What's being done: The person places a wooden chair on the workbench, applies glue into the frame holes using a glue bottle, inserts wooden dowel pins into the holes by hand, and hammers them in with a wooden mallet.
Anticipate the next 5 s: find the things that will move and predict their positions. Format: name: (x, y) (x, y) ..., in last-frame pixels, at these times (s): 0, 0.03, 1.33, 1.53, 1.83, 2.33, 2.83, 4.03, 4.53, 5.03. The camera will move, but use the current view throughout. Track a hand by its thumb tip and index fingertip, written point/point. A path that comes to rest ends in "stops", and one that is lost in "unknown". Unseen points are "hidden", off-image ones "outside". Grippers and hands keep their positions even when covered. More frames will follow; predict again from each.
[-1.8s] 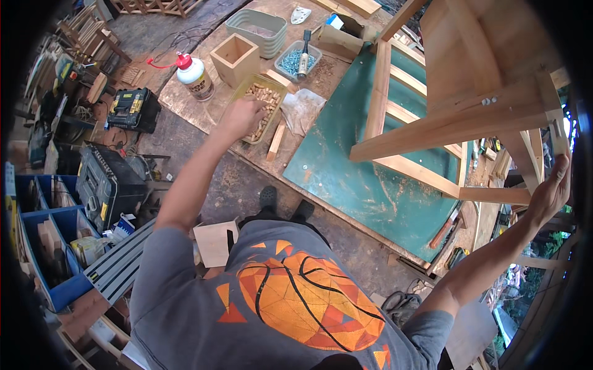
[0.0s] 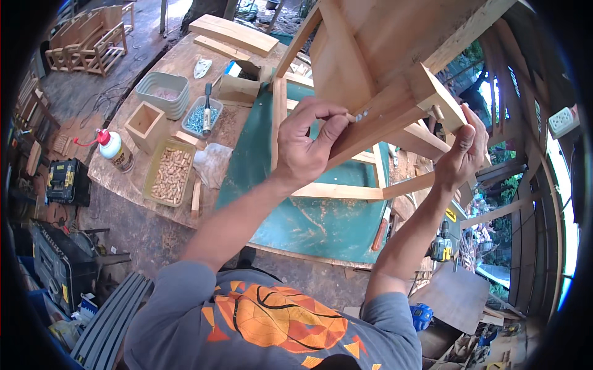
wooden dowel pin: (350, 117) (351, 115) (361, 116) (363, 116) (365, 116) (362, 114) (356, 115) stops
left hand: (337, 121)/(336, 114) (342, 118)/(339, 112) (351, 120)/(351, 111) (352, 119)/(352, 110) (355, 119)/(353, 111) (353, 118)/(348, 112) (266, 131)/(260, 98) (196, 166)/(193, 163) (202, 166)/(201, 163) (216, 150)/(216, 145)
right hand: (469, 123)/(464, 107) (469, 124)/(464, 107) (466, 121)/(463, 107) (467, 118)/(463, 106) (466, 112)/(461, 107) (467, 111)/(461, 106) (467, 122)/(460, 106) (474, 121)/(464, 107) (473, 118)/(465, 106) (470, 118)/(462, 106)

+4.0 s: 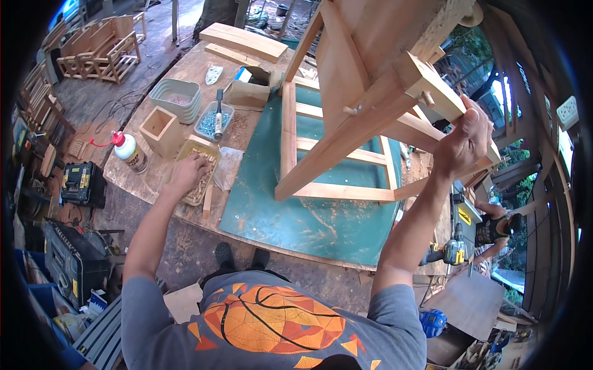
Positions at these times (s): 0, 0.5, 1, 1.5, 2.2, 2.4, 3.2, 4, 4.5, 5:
wooden chair: (369, 111) (374, 112) (372, 109) (372, 110) (372, 106) (373, 106) (373, 111) (390, 107) (397, 111) (398, 114)
wooden dowel pin: hidden hidden (226, 144) (359, 106) (361, 103) (362, 104) hidden (357, 104) stops
left hand: (208, 169)/(205, 166) (213, 169)/(212, 166) (225, 151)/(225, 147) (347, 108)/(350, 99) (350, 105)/(348, 97) (353, 109)/(351, 98) (208, 164)/(204, 164) (356, 54)/(360, 37) (418, 60)/(417, 53) (411, 57)/(421, 57)
right hand: (474, 110)/(464, 97) (472, 107)/(464, 96) (469, 107)/(462, 97) (469, 107)/(462, 97) (468, 101)/(462, 94) (468, 100)/(462, 97) (480, 113)/(468, 98) (458, 102)/(460, 100) stops

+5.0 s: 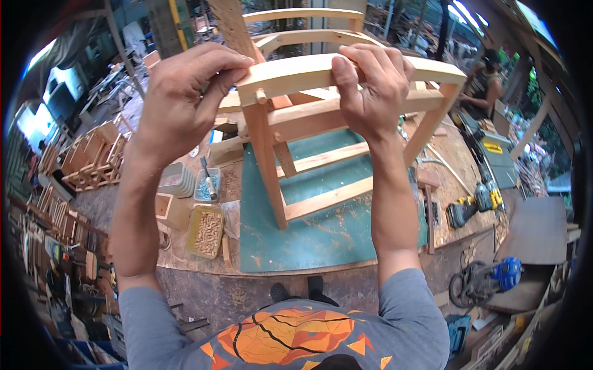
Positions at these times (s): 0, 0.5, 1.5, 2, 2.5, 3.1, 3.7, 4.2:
wooden chair: (310, 106) (341, 134) (313, 120) (294, 102) (297, 106) (300, 105) (291, 100) (294, 98)
wooden mallet: (428, 190) (428, 190) (462, 163) outside outside (328, 2) (352, 153) (357, 142)
left hand: (238, 73)/(248, 64) (189, 103)/(189, 67) (285, 159)/(262, 144) (302, 161)/(281, 148) (303, 163)/(286, 140) (303, 164)/(287, 142) (294, 164)/(281, 147) (293, 164)/(279, 149)
right hand: (330, 62)/(344, 54) (416, 167)/(425, 156) (453, 189)/(457, 183) (464, 47)/outside (436, 19)/outside (407, 47)/outside (310, 197)/(324, 181) (312, 181)/(325, 163)

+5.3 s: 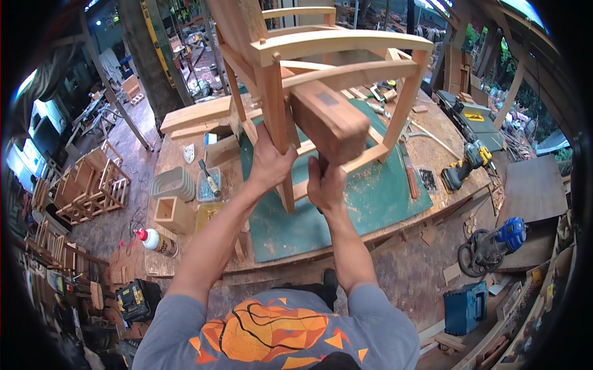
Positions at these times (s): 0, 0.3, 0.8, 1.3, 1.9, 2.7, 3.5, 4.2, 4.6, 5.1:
wooden chair: (296, 83) (298, 82) (292, 90) (280, 89) (281, 76) (280, 84) (282, 81) (304, 85) (303, 76) (298, 84)
wooden mallet: (327, 131) (344, 145) (364, 129) (186, 124) (199, 102) (184, 126) (206, 143) (216, 162) (225, 128) outside
left hand: (292, 144)/(275, 127) (294, 141)/(277, 124) (300, 141)/(286, 123) (311, 139)/(293, 118) (311, 141)/(293, 115) (313, 142)/(297, 121) (314, 143)/(298, 117) (324, 137)/(323, 135) (323, 148)/(320, 124) (311, 144)/(298, 121)
right hand: (315, 160)/(320, 150) (316, 159)/(322, 150) (388, 176)/(369, 156) (230, 88)/(180, 116) (234, 81)/(208, 93) (219, 105)/(205, 112) (244, 115)/(224, 129) (250, 187)/(226, 159) (256, 160)/(234, 133) outside

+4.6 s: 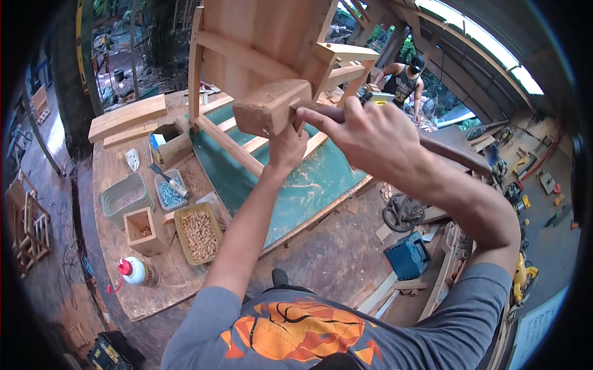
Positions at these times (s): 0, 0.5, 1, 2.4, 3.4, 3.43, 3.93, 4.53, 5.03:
wooden chair: (287, 74) (284, 81) (282, 80) (281, 77) (230, 103) (229, 104) (245, 106) (283, 123) (275, 103)
wooden mallet: (292, 109) (379, 16) (391, 16) (407, 117) (369, 157) (365, 156) (350, 143) stops
left hand: (305, 134)/(299, 115) (297, 131)/(284, 112) (297, 131)/(283, 113) (295, 131)/(281, 114) (239, 143)/(223, 127) (243, 143)/(225, 127) (372, 67)/(356, 53) (404, 96)/(384, 76) (367, 77)/(373, 67)
right hand: (334, 134)/(302, 114) (421, 48)/(409, 23) (418, 57)/(413, 28) (364, 134)/(383, 118) (368, 177)/(372, 166) (367, 174)/(370, 164) (350, 160)/(352, 151) (329, 208)/(326, 184) (309, 197)/(311, 177)

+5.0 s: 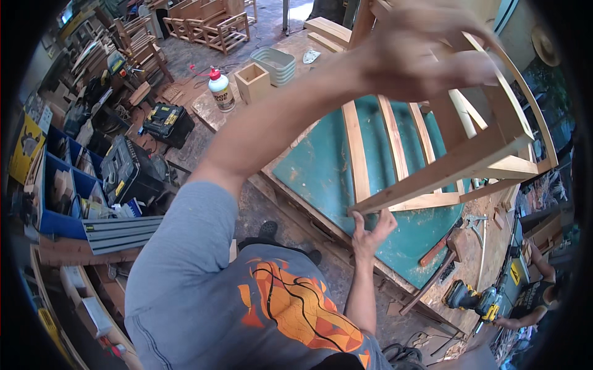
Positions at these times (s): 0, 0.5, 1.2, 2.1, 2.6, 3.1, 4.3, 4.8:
wooden chair: (440, 125) (431, 93) (431, 93) (432, 106) (435, 109) (434, 102) (435, 107) (431, 106)
wood glue bottle with red nozzle: (221, 91) (223, 89) (380, 245) hidden hidden hidden (544, 54) (540, 274)
left hand: (475, 71)/(494, 64) (235, 95)/(217, 82) (317, 258)/(343, 225) (437, 193)/(442, 146) (434, 199)/(444, 152) (439, 201)/(448, 157) (436, 202)/(446, 155) (430, 198)/(441, 154)
right hand: (359, 213)/(383, 203) (344, 260)/(365, 262) (345, 283)/(428, 226) unknown

